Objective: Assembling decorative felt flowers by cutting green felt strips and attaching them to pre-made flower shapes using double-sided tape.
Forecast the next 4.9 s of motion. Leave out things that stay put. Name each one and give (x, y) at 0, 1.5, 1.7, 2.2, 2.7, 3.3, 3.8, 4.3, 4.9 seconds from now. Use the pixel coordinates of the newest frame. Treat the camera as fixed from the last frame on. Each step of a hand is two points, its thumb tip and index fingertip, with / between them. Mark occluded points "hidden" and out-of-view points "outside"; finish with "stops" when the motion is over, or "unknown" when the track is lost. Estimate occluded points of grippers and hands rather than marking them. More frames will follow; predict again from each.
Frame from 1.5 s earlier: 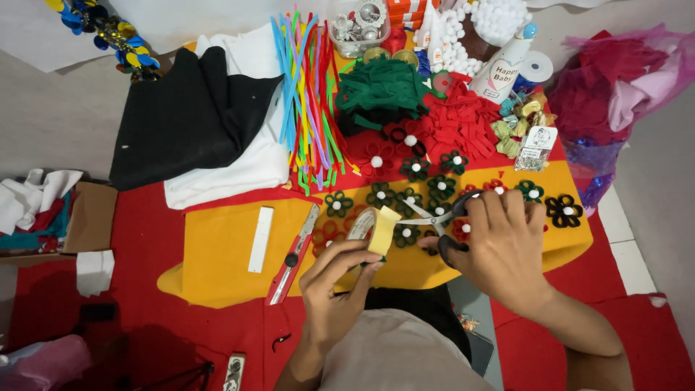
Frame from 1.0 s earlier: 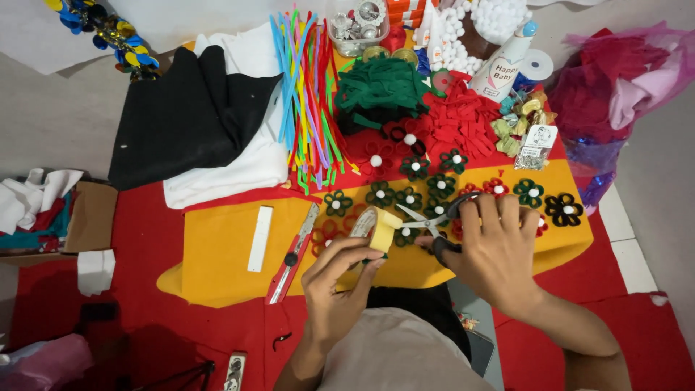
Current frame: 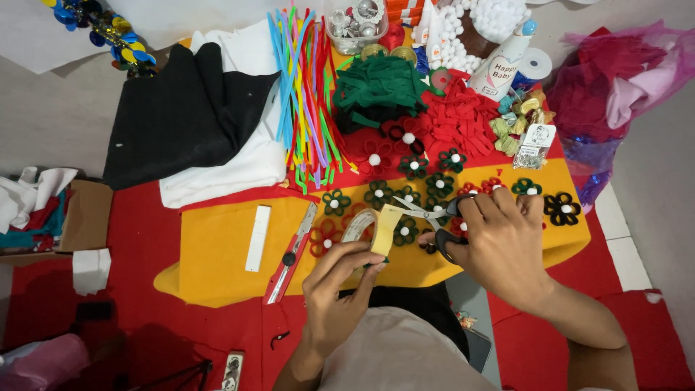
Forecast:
black-handled scissors: (435, 217) (436, 217) (433, 218) (434, 227) (450, 218) (411, 231) (477, 175) (490, 127) (501, 125)
roll of double-sided tape: (368, 232) (360, 236) (353, 238) (353, 241) (354, 242) (357, 244) (364, 254) (358, 252) (353, 252)
green felt strip: (383, 262) (376, 271) (366, 275) (362, 280) (361, 282) (368, 281) (369, 291) (366, 288) (362, 287)
left hand: (380, 268)/(379, 257) (372, 274)/(372, 266) (361, 278)/(361, 268) (358, 284)/(358, 274) (356, 285)/(356, 276) (364, 283)/(364, 275) (363, 295)/(365, 287) (360, 292)/(360, 284) (356, 290)/(356, 281)
right hand: (444, 231)/(466, 212) (450, 229)/(457, 218) (449, 228)/(455, 221) (438, 239)/(465, 236) (430, 256)/(458, 220) (393, 236)/(399, 234) (451, 176)/(458, 167) (454, 144)/(458, 131) (465, 129)/(477, 124)

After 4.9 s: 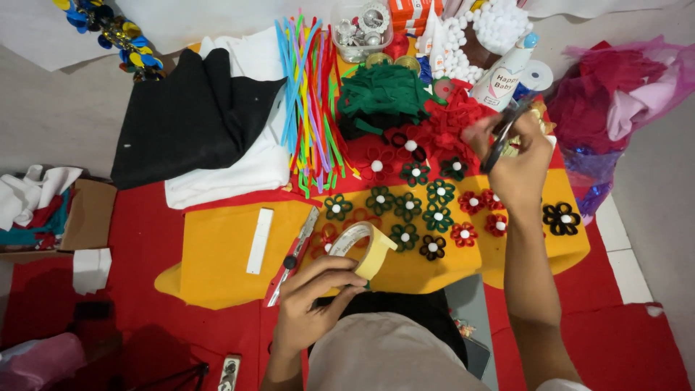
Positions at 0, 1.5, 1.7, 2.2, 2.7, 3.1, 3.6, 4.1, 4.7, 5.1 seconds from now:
black-handled scissors: (505, 130) (429, 225) (429, 225) (429, 211) (438, 207) (426, 236) (423, 241) (454, 134) (438, 125) (438, 125)
roll of double-sided tape: (358, 251) (354, 235) (353, 235) (316, 236) (261, 224) stops
green felt strip: (366, 287) (378, 275) (378, 275) (323, 252) (282, 234) (366, 235) (374, 235) (360, 223) (366, 230) (370, 236)
small piece of double-sided tape: hidden hidden hidden (398, 190) (404, 188) (383, 226) (389, 237) (366, 220) (374, 221) (373, 222)
left hand: (360, 290)/(360, 280) (370, 280)/(371, 269) (372, 281)/(371, 273) (330, 267)/(332, 258) (293, 232)/(292, 233) (384, 239)/(379, 234) (382, 235)/(379, 231) (361, 227)/(361, 220) (375, 235)/(372, 229) (378, 241)/(374, 235)
right hand: (470, 133)/(481, 129) (419, 235)/(451, 222) (435, 234)/(448, 223) (433, 220)/(449, 219) (442, 209)/(454, 217) (432, 236)/(445, 233) (431, 250)/(440, 241) (462, 161)/(472, 130) (406, 205)/(401, 191) (382, 224)/(386, 220)

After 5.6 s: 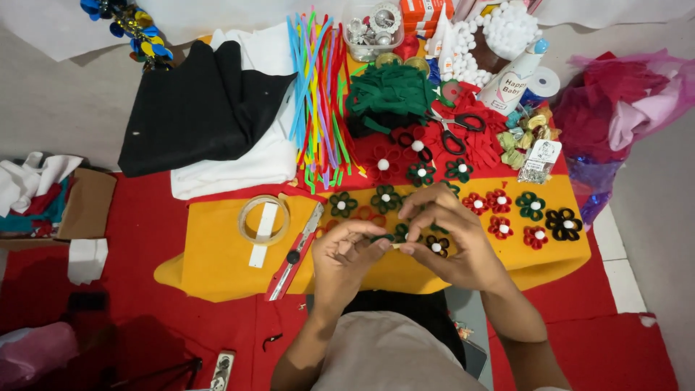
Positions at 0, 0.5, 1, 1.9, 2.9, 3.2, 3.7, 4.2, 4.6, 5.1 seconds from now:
green felt strip: (383, 239) (387, 242) (393, 243) (399, 243) (396, 239) (398, 238) (398, 237) (395, 237) (393, 236) (392, 254)
left hand: (390, 244)/(382, 233) (400, 245)/(394, 235) (401, 246)/(397, 237) (399, 241)/(401, 237) (393, 243)/(395, 233) (390, 240)/(393, 231) (392, 241)/(390, 232) (397, 241)/(399, 229) (386, 230)/(391, 226) (364, 257)/(368, 244)
right hand: (399, 241)/(408, 239) (396, 233)/(404, 231) (403, 228)/(408, 230) (407, 232)/(406, 231) (406, 229)/(400, 225) (410, 226)/(403, 226) (407, 228)/(403, 227) (407, 230)/(403, 230) (399, 229)/(396, 225) (398, 247)/(397, 248)

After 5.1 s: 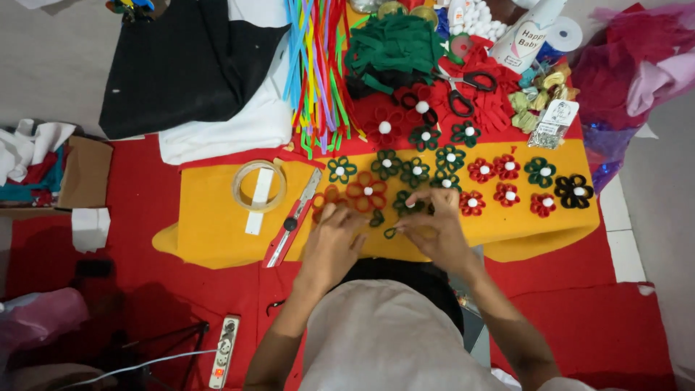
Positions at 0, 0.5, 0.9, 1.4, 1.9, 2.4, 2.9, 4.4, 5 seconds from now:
green felt strip: (391, 232) (379, 227) (378, 228) stops
left hand: (363, 235)/(367, 222) (367, 239)/(369, 216) (369, 239)/(370, 215) (373, 238)/(370, 217) (373, 237)/(373, 223) (376, 240)/(375, 214) (375, 237)/(381, 215) (372, 236)/(376, 221) (351, 224)/(351, 208)
right hand: (398, 225)/(396, 226) (388, 220)/(384, 223) (380, 218)/(383, 221) (391, 211)/(391, 209) (384, 216)/(390, 218) (388, 221)/(389, 222) (388, 224)/(387, 223) (406, 213)/(405, 213) (413, 92)/(413, 80)

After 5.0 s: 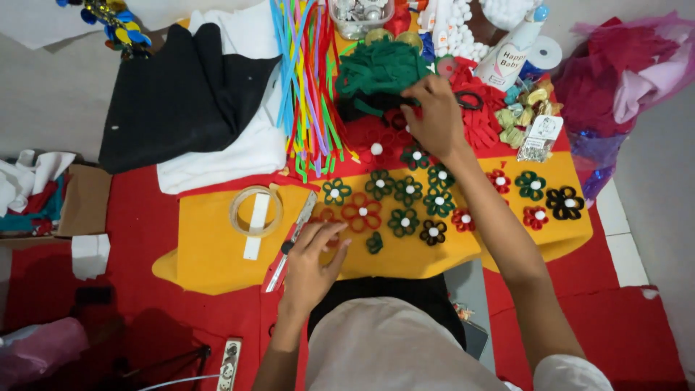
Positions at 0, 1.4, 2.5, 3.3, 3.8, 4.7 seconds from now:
green felt strip: hidden hidden (368, 216) (382, 239) (384, 236) (283, 235)
left hand: (348, 240)/(347, 225) (341, 234)/(339, 217) (344, 214)/(343, 214) (379, 229)/(378, 224) (384, 226)/(381, 217) (290, 231)/(288, 230)
right hand: (404, 108)/(404, 97) (408, 88)/(400, 84) (391, 217)/(388, 214) (390, 221)/(388, 221) (388, 215)/(382, 215) (449, 131)/(449, 122)

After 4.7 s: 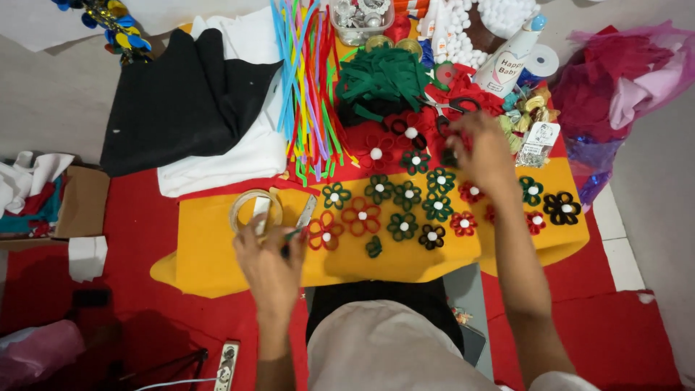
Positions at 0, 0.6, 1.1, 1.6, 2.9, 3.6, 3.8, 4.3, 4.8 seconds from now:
black-handled scissors: (447, 110) (461, 112) (460, 171) (419, 213) (424, 216) (423, 214) (415, 204) (423, 199) (414, 227)
roll of double-sided tape: (255, 214) (253, 212) (329, 212) (353, 217) (354, 226) (350, 227) (333, 232) (248, 212) (251, 216)
green felt strip: (289, 239) (262, 224) (322, 243) (357, 257) (360, 271) (351, 267) (333, 262) (267, 221) (367, 231)
small piece of double-sided tape: hidden hidden hidden hidden hidden (382, 196) (381, 183) (383, 180) (373, 216)
left hand: (296, 235)/(293, 234) (267, 225)/(266, 220) (331, 250)/(326, 236) (362, 265)/(359, 252) (363, 278)/(360, 267) (356, 275)/(350, 262) (341, 269)/(336, 254) (271, 223)/(269, 220) (382, 239)/(376, 230)
right hand: (452, 139)/(452, 129) (466, 139)/(483, 117) (448, 199)/(454, 164) (422, 258)/(441, 210) (421, 256)/(442, 216) (434, 234)/(441, 220) (431, 223)/(443, 215) (430, 210)/(446, 209) (421, 239)/(435, 217)

